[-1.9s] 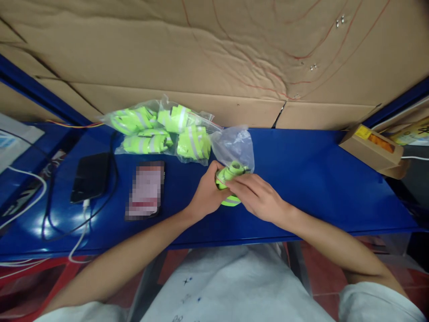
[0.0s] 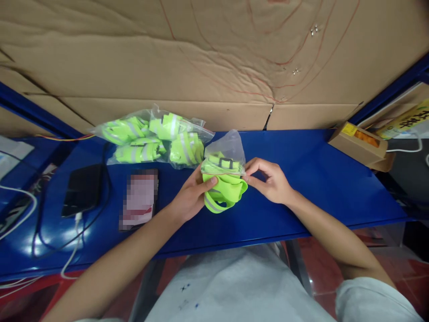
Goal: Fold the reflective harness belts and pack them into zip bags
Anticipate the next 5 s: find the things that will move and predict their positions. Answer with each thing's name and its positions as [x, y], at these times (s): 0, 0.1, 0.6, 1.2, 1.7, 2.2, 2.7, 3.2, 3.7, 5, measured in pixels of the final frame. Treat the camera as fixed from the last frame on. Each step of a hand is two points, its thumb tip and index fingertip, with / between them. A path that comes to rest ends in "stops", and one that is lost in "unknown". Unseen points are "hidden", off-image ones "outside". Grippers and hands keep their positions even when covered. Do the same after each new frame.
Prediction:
neon yellow reflective harness belt: [223, 182] [224, 181] [216, 173] [205, 170] [216, 162] [201, 169] [195, 168] [205, 170] [203, 170] [216, 174]
clear plastic zip bag: [225, 153] [226, 152] [207, 145] [188, 147] [191, 149] [172, 152] [182, 157] [196, 163] [194, 163] [212, 174]
left hand: [220, 178]/[218, 162] [221, 177]/[218, 163] [220, 175]/[205, 165] [206, 162]/[210, 157] [218, 173]/[216, 154] [210, 167]/[203, 152] [186, 153]/[200, 151] [207, 163]/[218, 162] [202, 162]/[211, 156] [224, 188]/[221, 163]
right hand: [244, 178]/[247, 178] [245, 181]/[247, 180] [226, 171]/[235, 164] [204, 188]/[207, 163] [222, 164]/[224, 153] [212, 177]/[202, 172] [199, 194]/[192, 169] [215, 177]/[201, 167] [214, 179]/[200, 174] [236, 182]/[221, 176]

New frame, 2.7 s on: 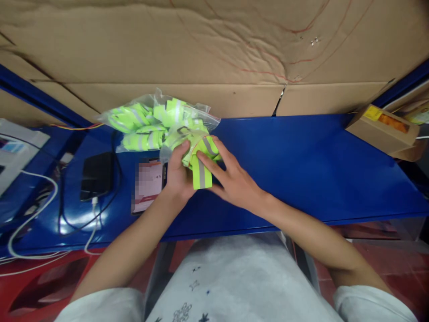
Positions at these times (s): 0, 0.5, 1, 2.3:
neon yellow reflective harness belt: [200, 156] [210, 158] [207, 157] [221, 162]
clear plastic zip bag: [186, 143] [201, 151] [198, 150] [217, 162]
left hand: [189, 139]/[204, 137] [211, 150]/[223, 149] [207, 149]/[216, 143] [230, 177]/[227, 150]
right hand: [205, 182]/[196, 156] [221, 165]/[206, 155] [220, 167]/[205, 162] [242, 170]/[227, 163]

